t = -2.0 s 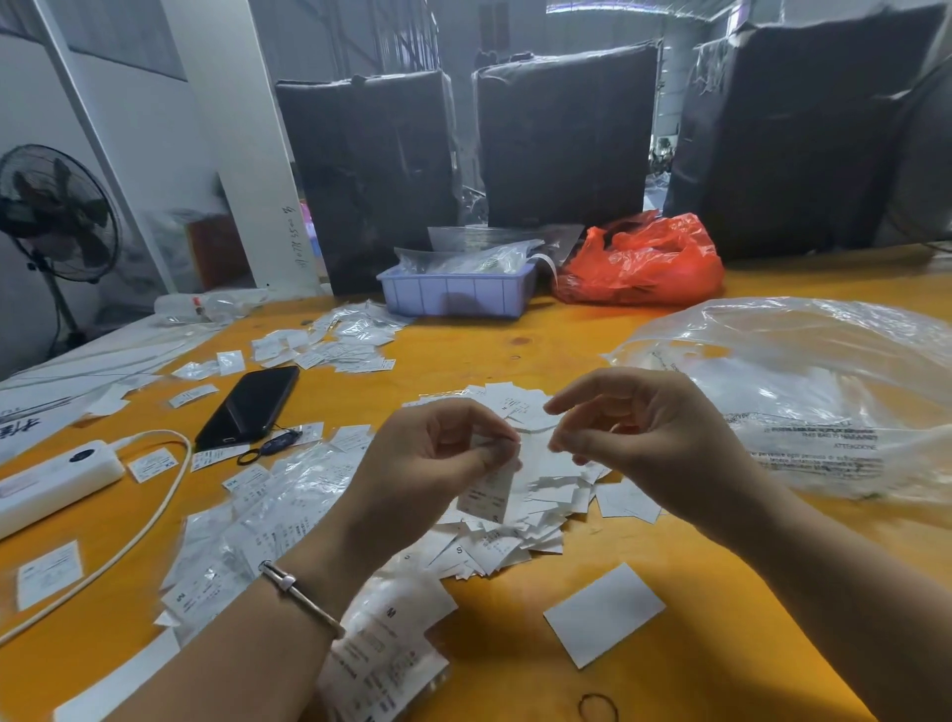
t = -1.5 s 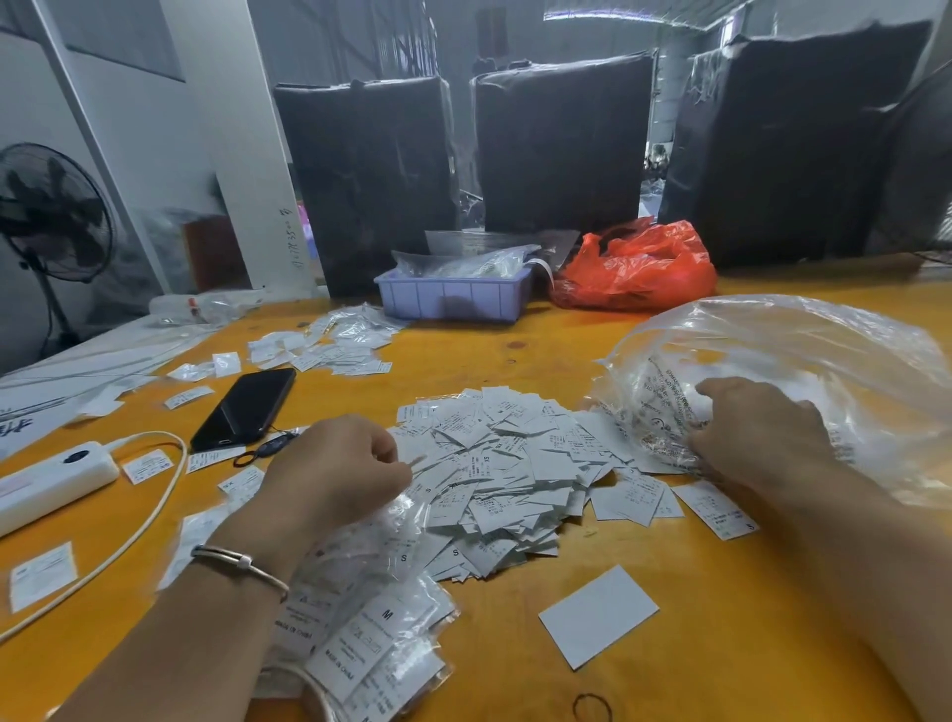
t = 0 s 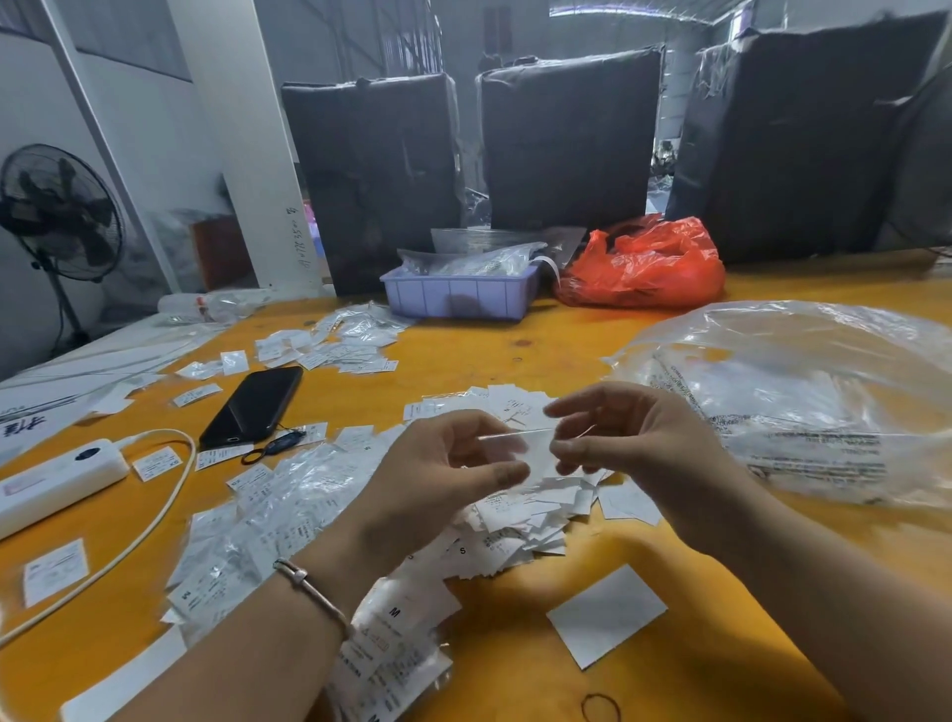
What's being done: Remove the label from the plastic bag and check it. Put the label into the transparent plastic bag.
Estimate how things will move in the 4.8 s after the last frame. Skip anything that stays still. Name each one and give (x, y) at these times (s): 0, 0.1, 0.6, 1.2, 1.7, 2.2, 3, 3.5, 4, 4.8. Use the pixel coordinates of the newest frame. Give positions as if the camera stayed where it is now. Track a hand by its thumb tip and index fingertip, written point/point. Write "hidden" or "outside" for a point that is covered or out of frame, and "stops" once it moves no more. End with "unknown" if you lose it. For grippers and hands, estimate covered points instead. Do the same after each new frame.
small clear plastic bag: (521, 451) (507, 451) (504, 430) (499, 449) (503, 422) (502, 428) (504, 466) (509, 452) (526, 468) (529, 469)
white XS size label: hidden hidden (568, 478) (569, 431) (569, 499) (583, 503) (577, 433) (560, 449) (560, 450) (593, 407)
left hand: (529, 474)/(524, 447) (509, 464)/(506, 457) (504, 461)/(495, 397) (498, 443)/(498, 445) (494, 437)/(491, 444) (493, 427)/(492, 443) (499, 463)/(514, 455) (529, 481)/(515, 428) (530, 472)/(527, 480) (530, 468)/(531, 460)
right hand: (556, 451)/(549, 414) (565, 451)/(556, 413) (562, 456)/(561, 455) (579, 416)/(583, 389) (562, 480)/(560, 400) (566, 524)/(567, 494) (574, 443)/(560, 382) (534, 445)/(525, 454) (553, 439)/(532, 431) (571, 398)/(568, 366)

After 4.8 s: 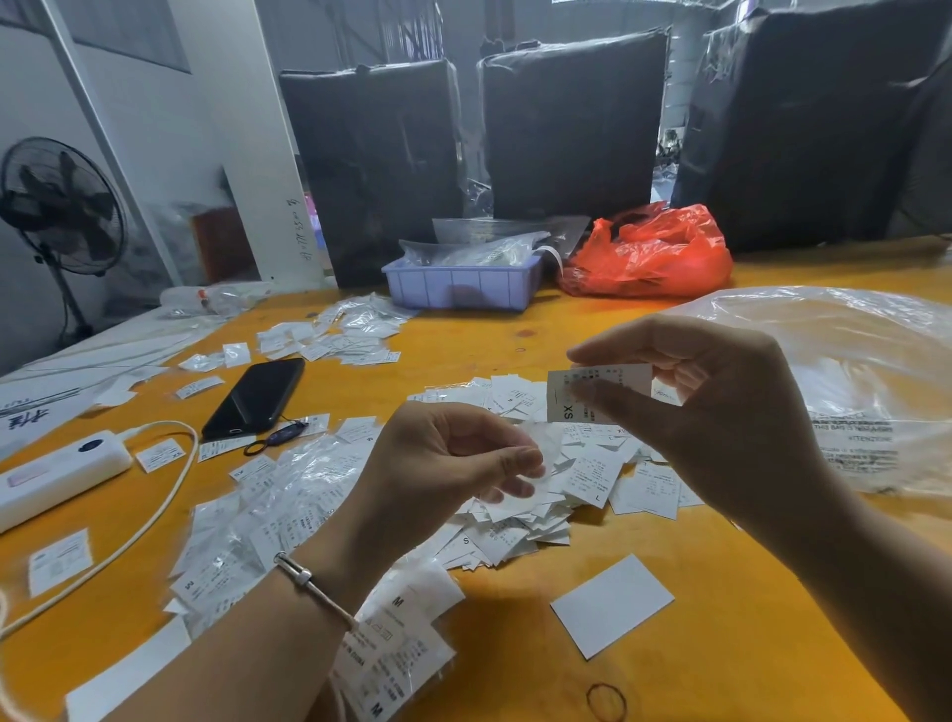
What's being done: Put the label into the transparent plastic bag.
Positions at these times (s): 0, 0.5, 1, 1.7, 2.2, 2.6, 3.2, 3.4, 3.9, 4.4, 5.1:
small clear plastic bag: (533, 459) (536, 475) (516, 471) (540, 476) (534, 480) (529, 483) (529, 479) (527, 489) (471, 477) (408, 518) hidden
white XS size label: (598, 395) (592, 402) (612, 370) (567, 419) (581, 400) (560, 446) (533, 473) (527, 492) (471, 480) (409, 521) hidden
left hand: (534, 457)/(535, 449) (540, 460)/(552, 455) (534, 448)/(541, 439) (543, 463)/(539, 453) (547, 462)/(536, 450) (549, 467)/(544, 455) (537, 450)/(541, 448) (537, 456)/(538, 454) (491, 425)/(495, 437) (416, 461)/(394, 475) (489, 456)/(495, 471)
right hand: (576, 385)/(573, 352) (567, 392)/(563, 365) (595, 359)/(581, 350) (555, 434)/(548, 427) (571, 408)/(566, 371) (576, 418)/(541, 425) (550, 435)/(528, 431) (543, 445)/(527, 447) (723, 394)/(712, 371) (750, 400)/(726, 407) (720, 355)/(713, 361)

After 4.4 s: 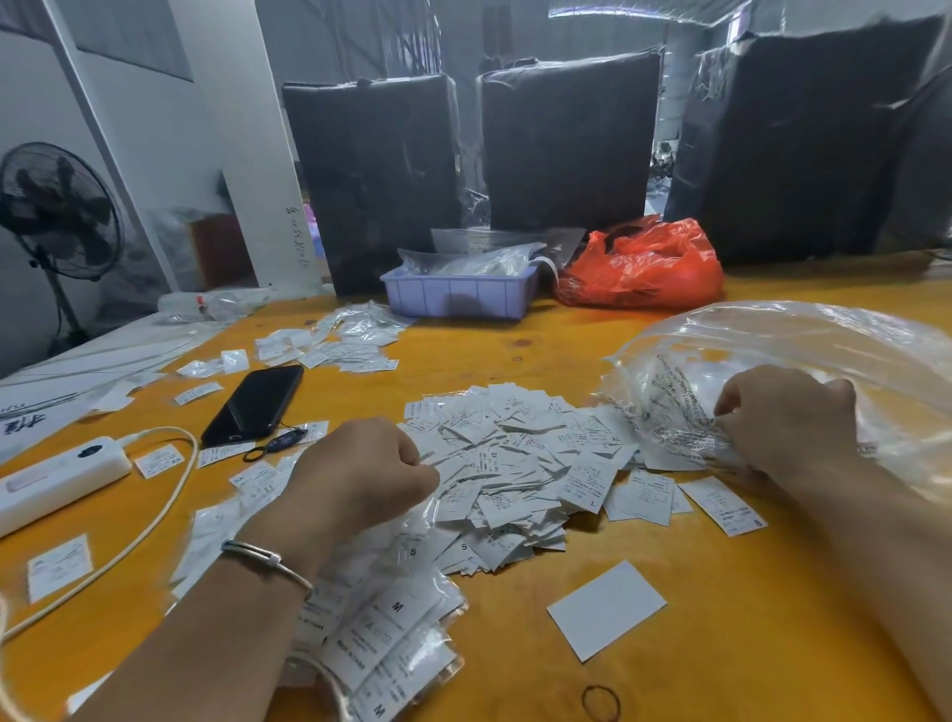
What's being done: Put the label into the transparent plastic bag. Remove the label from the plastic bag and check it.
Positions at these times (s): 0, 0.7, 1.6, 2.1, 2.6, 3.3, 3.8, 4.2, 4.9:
small clear plastic bag: hidden hidden (471, 472) (484, 449) (491, 445) (520, 472) (526, 478) (520, 481) (529, 482)
white L size label: (586, 482) (586, 482) (585, 483) (583, 477) (601, 435) (565, 461) (576, 385) (576, 416) (574, 393)
left hand: (415, 469)/(394, 482) (487, 464)/(492, 479) (506, 439)/(493, 450) (502, 457)/(506, 446) (514, 457)/(508, 417) (535, 460)/(532, 443) (535, 464)/(523, 454) (527, 444)/(531, 434) (536, 474)/(534, 460)
right hand: (740, 410)/(717, 417) (711, 366)/(704, 372) (585, 500)/(561, 465) (589, 487)/(567, 475) (621, 406)/(579, 404) (537, 445)/(537, 454) (578, 395)/(588, 297) (605, 396)/(563, 392) (587, 393)/(566, 367)

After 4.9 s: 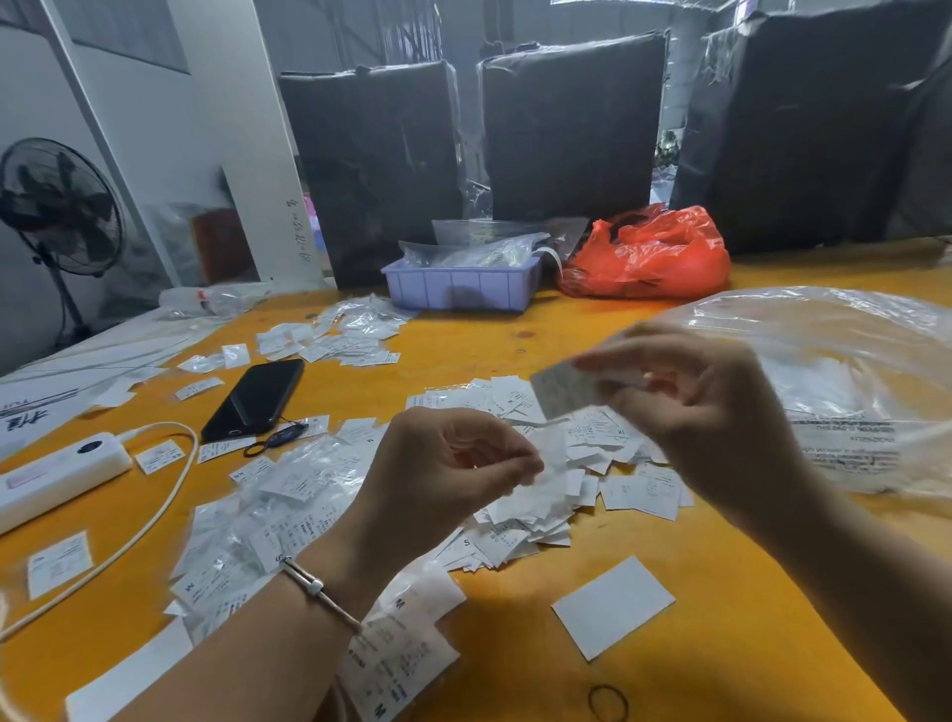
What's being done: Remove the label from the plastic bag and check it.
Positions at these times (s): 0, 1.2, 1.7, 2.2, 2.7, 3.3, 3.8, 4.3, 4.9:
small clear plastic bag: (533, 476) (530, 486) (527, 486) (524, 493) (526, 486) (519, 500) (511, 511) (516, 499) (417, 492)
white L size label: (580, 384) (571, 416) (581, 419) (563, 449) (535, 471) (519, 497) (511, 511) (516, 499) (417, 492)
left hand: (541, 468)/(538, 454) (549, 469)/(544, 461) (543, 467)/(543, 461) (546, 474)/(550, 463) (541, 463)/(545, 457) (542, 469)/(543, 455) (544, 463)/(532, 431) (536, 449)/(531, 445) (427, 424)/(449, 445)
right hand: (593, 385)/(571, 358) (580, 400)/(560, 357) (592, 410)/(567, 373) (573, 445)/(544, 409) (549, 445)/(531, 415) (560, 450)/(527, 441) (541, 471)/(529, 453) (549, 471)/(543, 447) (723, 393)/(707, 368)

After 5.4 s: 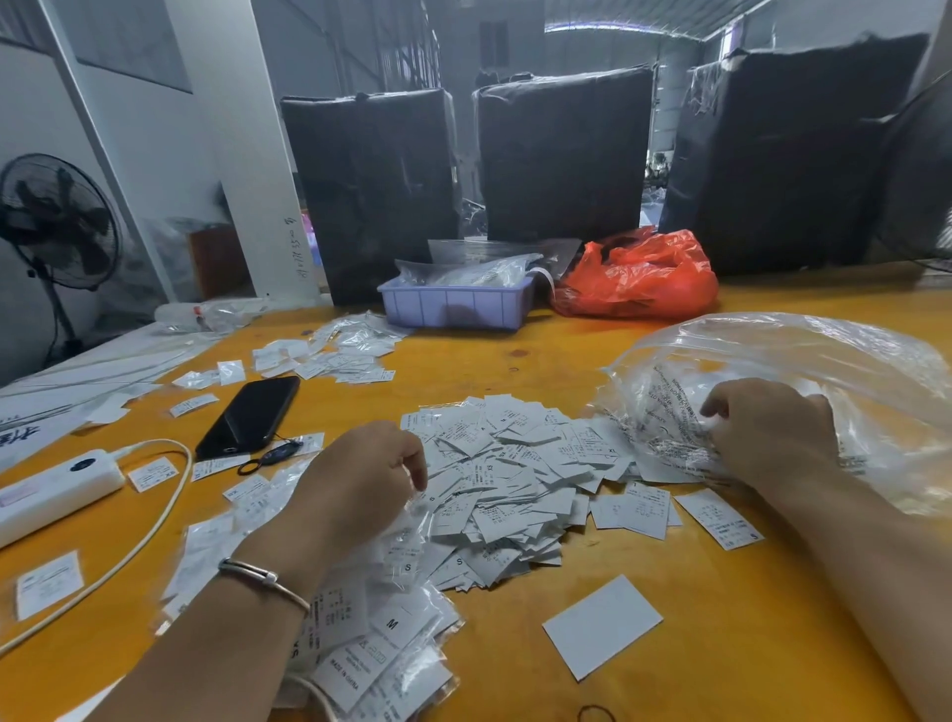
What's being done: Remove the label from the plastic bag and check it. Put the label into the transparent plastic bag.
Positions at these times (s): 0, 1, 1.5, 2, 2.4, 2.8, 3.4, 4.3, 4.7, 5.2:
small clear plastic bag: hidden hidden hidden hidden (651, 397) (539, 489) (497, 474) (484, 485) (514, 497) (525, 496)
white printed label: (644, 512) (644, 512) (644, 512) (644, 512) (644, 512) (644, 512) (642, 512) (625, 428) (566, 456) (565, 423)
left hand: (378, 464)/(424, 483) (444, 456)/(479, 471) (449, 457)/(482, 473) (451, 459)/(484, 473) (475, 453)/(494, 449) (520, 488)/(525, 478) (506, 477)/(465, 484) (484, 452)/(496, 448) (526, 469)/(504, 484) (529, 491)/(523, 489)
right hand: (726, 420)/(705, 408) (733, 391)/(720, 370) (700, 414)/(720, 405) (706, 398)/(703, 401) (662, 383)/(671, 363) (549, 464)/(546, 442) (622, 535)/(630, 488) (605, 465)/(590, 395) (529, 493)/(519, 476) (533, 472)/(531, 459)

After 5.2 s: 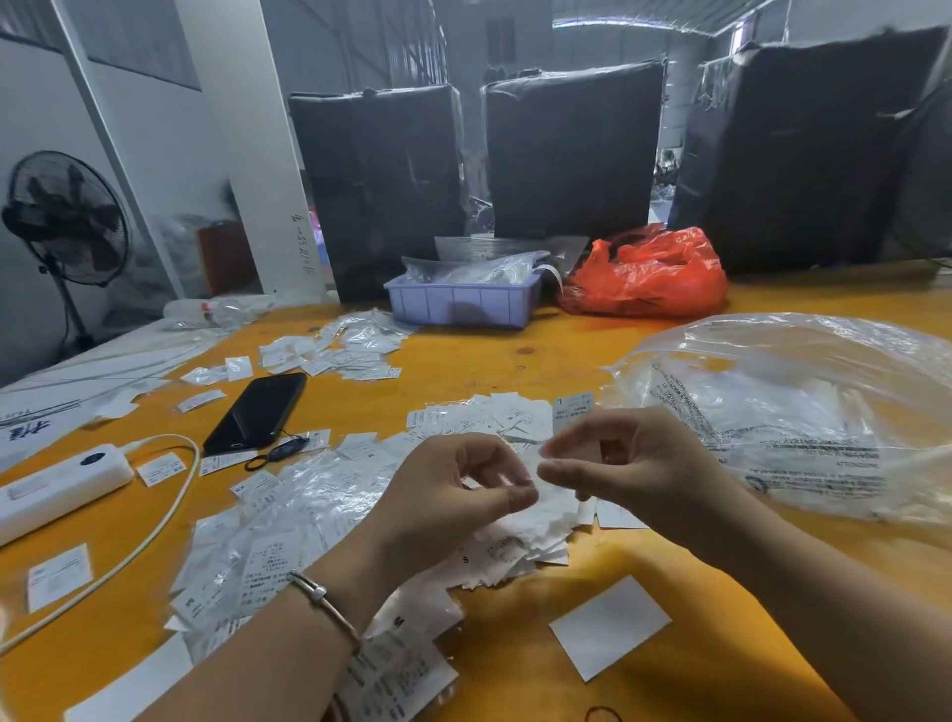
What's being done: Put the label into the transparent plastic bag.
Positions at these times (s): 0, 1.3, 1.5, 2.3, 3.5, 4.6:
white printed label: (574, 421) (610, 404) (614, 408) (578, 405) (569, 443) (564, 452)
right hand: (542, 471)/(539, 457) (589, 420)/(614, 456) (587, 432)/(593, 365) (585, 403)/(592, 427) (578, 434)/(605, 465) (575, 448)/(571, 461)

